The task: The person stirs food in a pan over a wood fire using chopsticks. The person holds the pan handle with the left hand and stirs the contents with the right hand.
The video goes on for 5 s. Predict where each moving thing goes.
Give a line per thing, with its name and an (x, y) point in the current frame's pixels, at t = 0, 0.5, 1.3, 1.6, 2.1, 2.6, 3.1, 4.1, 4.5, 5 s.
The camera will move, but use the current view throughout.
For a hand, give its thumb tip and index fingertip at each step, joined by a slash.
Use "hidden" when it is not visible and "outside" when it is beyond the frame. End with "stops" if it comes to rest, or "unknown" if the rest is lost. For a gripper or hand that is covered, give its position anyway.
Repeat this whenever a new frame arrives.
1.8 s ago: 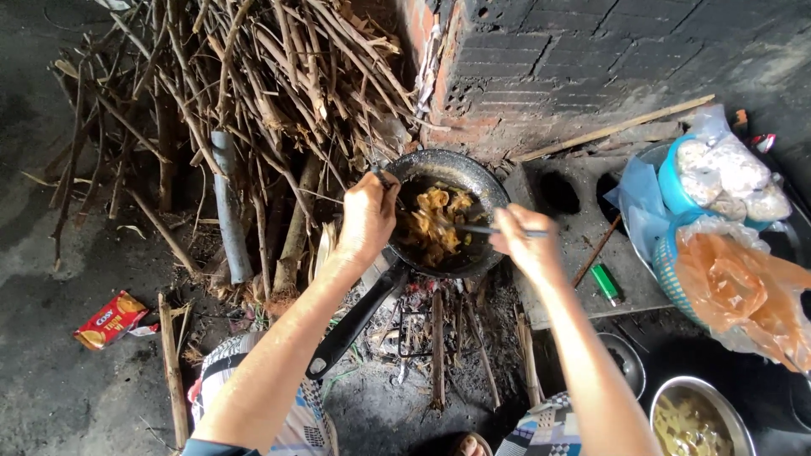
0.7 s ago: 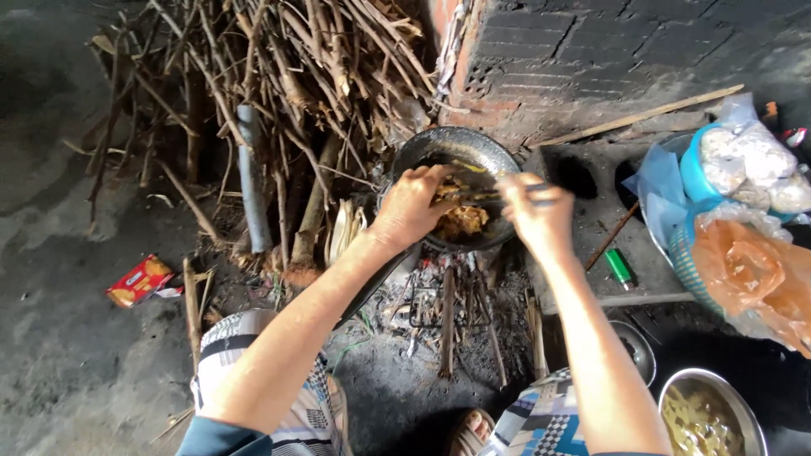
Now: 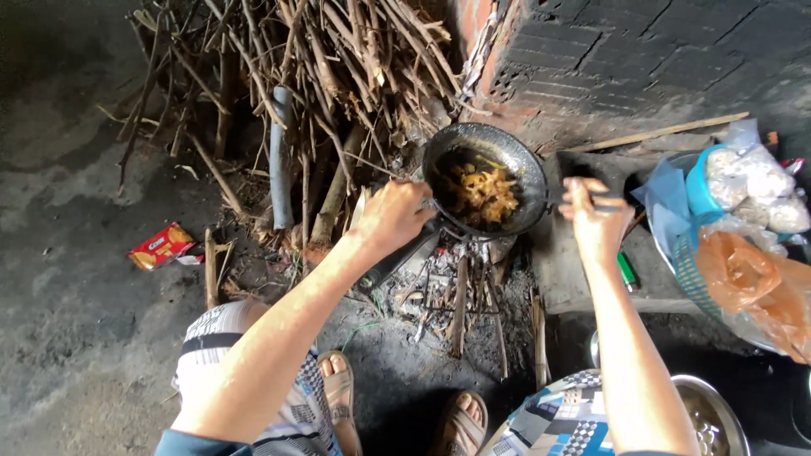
pair of dark chopsticks: (583, 203) (511, 222) (538, 207) (530, 219) (579, 210) (507, 207) (535, 194) (525, 208) (573, 201) (552, 191)
left hand: (432, 216)/(428, 204) (431, 217)/(429, 206) (434, 228)/(431, 222) (434, 235)/(427, 232) (436, 237)/(426, 236) (433, 242)/(423, 237) stops
right hand: (571, 186)/(562, 189) (502, 223)/(497, 220) (528, 210)/(524, 206) (532, 209)/(526, 209) (564, 203)/(557, 199) (513, 205)/(506, 199) (538, 181)/(530, 186) (526, 205)/(515, 208) (569, 191)/(561, 193) (544, 188)/(541, 184)

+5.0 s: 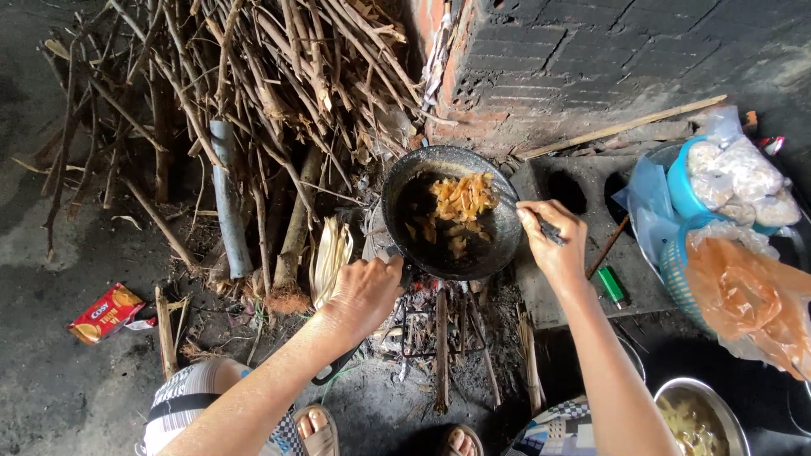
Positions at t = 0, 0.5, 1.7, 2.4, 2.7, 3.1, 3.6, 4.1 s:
pair of dark chopsticks: (527, 215) (493, 238) (497, 248) (503, 264) (540, 226) (531, 228) (496, 269) (505, 232)
golden fried food pieces: (460, 204) (453, 206) (453, 213) (439, 217) (451, 211) (449, 213) stops
right hand: (518, 212)/(515, 208) (492, 239)/(486, 236) (486, 249)/(475, 243) (499, 262)/(488, 259) (532, 224)/(525, 220) (517, 227)/(512, 222) (487, 267)/(478, 262) (500, 229)/(494, 230)

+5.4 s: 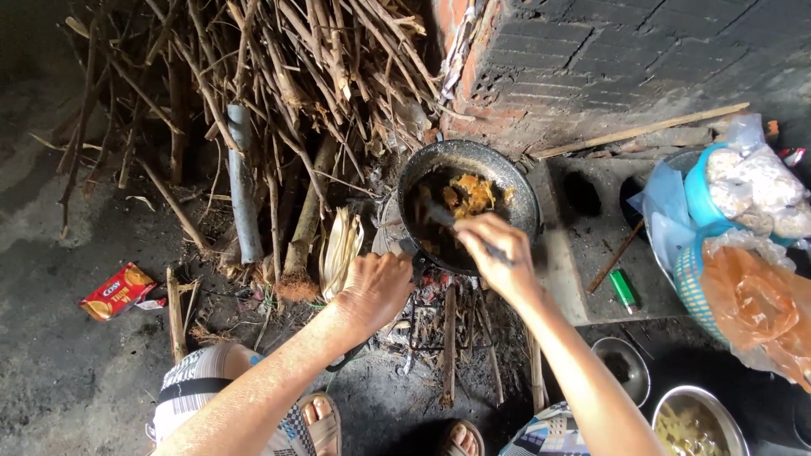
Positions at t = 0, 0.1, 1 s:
pair of dark chopsticks: (471, 236) (485, 214) (522, 234)
golden fried food pieces: (468, 198) (463, 214) (465, 213)
right hand: (465, 237)/(457, 232) (485, 218)/(479, 212) (507, 234)/(503, 225)

